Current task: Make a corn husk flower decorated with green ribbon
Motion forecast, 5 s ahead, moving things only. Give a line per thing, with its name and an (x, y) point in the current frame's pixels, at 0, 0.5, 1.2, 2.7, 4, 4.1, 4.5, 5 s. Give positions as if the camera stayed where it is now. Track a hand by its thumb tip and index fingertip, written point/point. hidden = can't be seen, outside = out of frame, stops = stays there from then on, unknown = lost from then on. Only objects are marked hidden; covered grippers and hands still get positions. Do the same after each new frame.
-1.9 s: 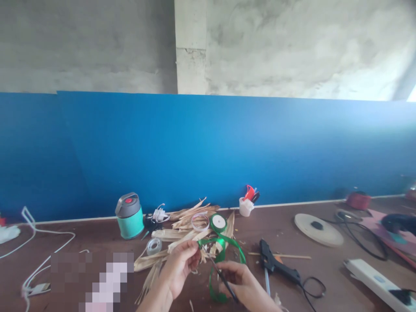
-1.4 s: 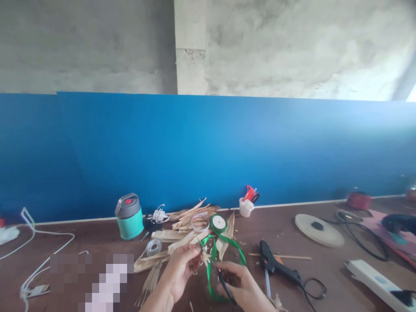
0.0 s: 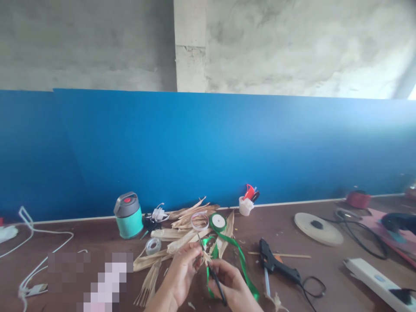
right hand: (207, 284)/(204, 272) (206, 280)/(204, 272) (207, 280)/(205, 273) (207, 279)/(205, 272) (209, 278)/(206, 273) (208, 278)/(206, 273) (208, 276)/(208, 269) (212, 277)/(208, 272)

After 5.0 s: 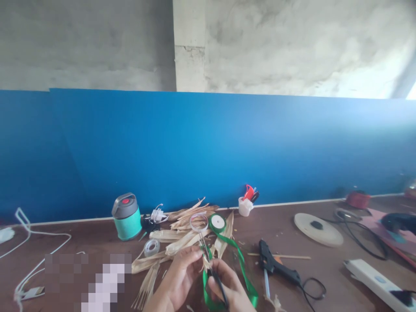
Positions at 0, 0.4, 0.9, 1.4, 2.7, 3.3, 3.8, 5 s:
black-handled scissors: (214, 274) (211, 274) (211, 275) (212, 275) (236, 265) (235, 277) stops
green satin ribbon: (205, 281) (205, 283) (204, 285) (204, 287) (210, 275) (210, 269) (207, 278) (209, 273)
corn husk flower: (207, 263) (207, 264) (207, 265) (206, 265) (199, 255) (193, 225) (188, 229) (208, 226)
left hand: (202, 254)/(200, 258) (202, 255)/(199, 253) (202, 256)/(201, 254) (202, 255)/(204, 255) (204, 253)/(201, 249) (194, 234)/(190, 224) (195, 234)/(197, 235) (205, 240)/(204, 240)
right hand: (211, 279)/(207, 274) (207, 282)/(206, 272) (206, 282)/(206, 271) (206, 282)/(208, 274) (245, 278)/(239, 265) (206, 229)/(206, 237) (196, 234)/(196, 240) (205, 230)/(208, 236)

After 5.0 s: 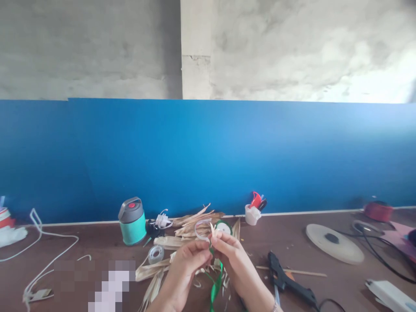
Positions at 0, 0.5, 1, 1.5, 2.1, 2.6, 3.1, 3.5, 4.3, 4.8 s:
black hot glue gun: (283, 281) (283, 281) (283, 274) (267, 273) (237, 270) (235, 269) (235, 270) (235, 270) (250, 273) (282, 280)
corn husk flower: (214, 234) (210, 235) (208, 240) (213, 240) (218, 242) stops
left hand: (211, 249)/(210, 249) (201, 244)/(203, 246) (200, 244)/(201, 246) (203, 250)/(204, 252) (205, 254)/(209, 257) stops
right hand: (211, 238)/(215, 246) (218, 243)/(214, 238) (297, 287)/(283, 265) unknown

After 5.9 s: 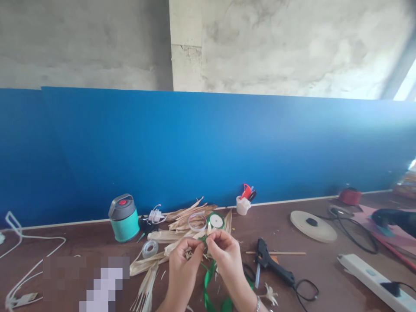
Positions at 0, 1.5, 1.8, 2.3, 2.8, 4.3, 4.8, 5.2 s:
corn husk flower: (209, 233) (206, 229) (203, 228) (202, 229) (199, 228) (204, 224) (200, 229) (189, 228)
left hand: (203, 243)/(203, 250) (206, 241)/(206, 241) (200, 240)/(201, 243) (196, 238)/(198, 239) (196, 237)/(199, 239) (203, 236)/(203, 243) (201, 237)/(199, 235) (194, 231)/(194, 238)
right hand: (206, 239)/(211, 243) (205, 233)/(207, 239) (202, 233)/(205, 239) (198, 234)/(200, 236) (198, 235)/(201, 237) (201, 234)/(204, 238) (197, 240)/(205, 243) (195, 242)/(193, 244)

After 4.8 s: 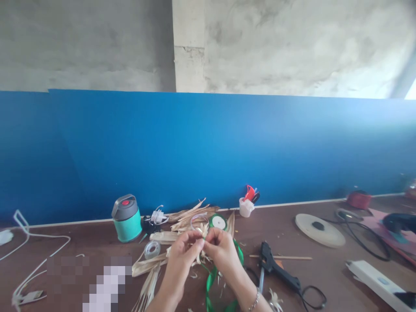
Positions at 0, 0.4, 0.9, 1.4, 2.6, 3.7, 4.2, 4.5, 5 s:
green satin ribbon: (211, 280) (210, 286) (210, 286) (210, 286) (217, 297) (215, 289) (216, 284) (235, 263) (285, 279)
corn husk flower: (203, 231) (191, 229) (189, 230) (192, 230) (199, 263) (202, 251) stops
left hand: (203, 239)/(201, 237) (197, 233)/(197, 240) (197, 233)/(198, 238) (198, 234)/(193, 239) (190, 265)/(192, 267) (172, 262)/(182, 249) (171, 254)/(176, 244) (165, 244)/(166, 252) (184, 260)/(181, 270)
right hand: (199, 242)/(208, 245) (197, 244)/(195, 246) (201, 239)/(200, 245) (210, 271)/(206, 273) (220, 250)/(212, 243) (228, 259)/(216, 244) (228, 252)/(220, 239) (243, 233)/(242, 230) (267, 234)/(273, 229)

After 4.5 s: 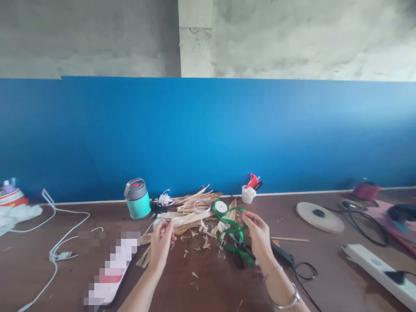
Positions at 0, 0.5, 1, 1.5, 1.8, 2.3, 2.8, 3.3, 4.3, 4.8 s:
green satin ribbon: (234, 234) (278, 248) (285, 251) (272, 245) (276, 242) (267, 241) (219, 246) (222, 247) (215, 249) (216, 249)
corn husk flower: (270, 272) (270, 272) (270, 272) (270, 272) (268, 271) (241, 254) (208, 224) (193, 215) (194, 221) (207, 229)
left hand: (172, 222)/(172, 229) (188, 236)/(185, 244) (184, 238)/(191, 238) (240, 270)/(244, 271) (262, 273)/(262, 268) (235, 255)/(235, 259) (206, 229)/(206, 233) (193, 220)/(193, 220) (199, 224)/(200, 229) (207, 233)/(207, 237)
right hand: (244, 216)/(243, 214) (267, 217)/(272, 213) (269, 218)/(275, 213) (269, 212)/(274, 213) (273, 214)/(279, 214) (267, 213)/(270, 210) (223, 232)/(221, 216) (239, 213)/(236, 226) (220, 228)/(218, 230) (212, 229)/(211, 232)

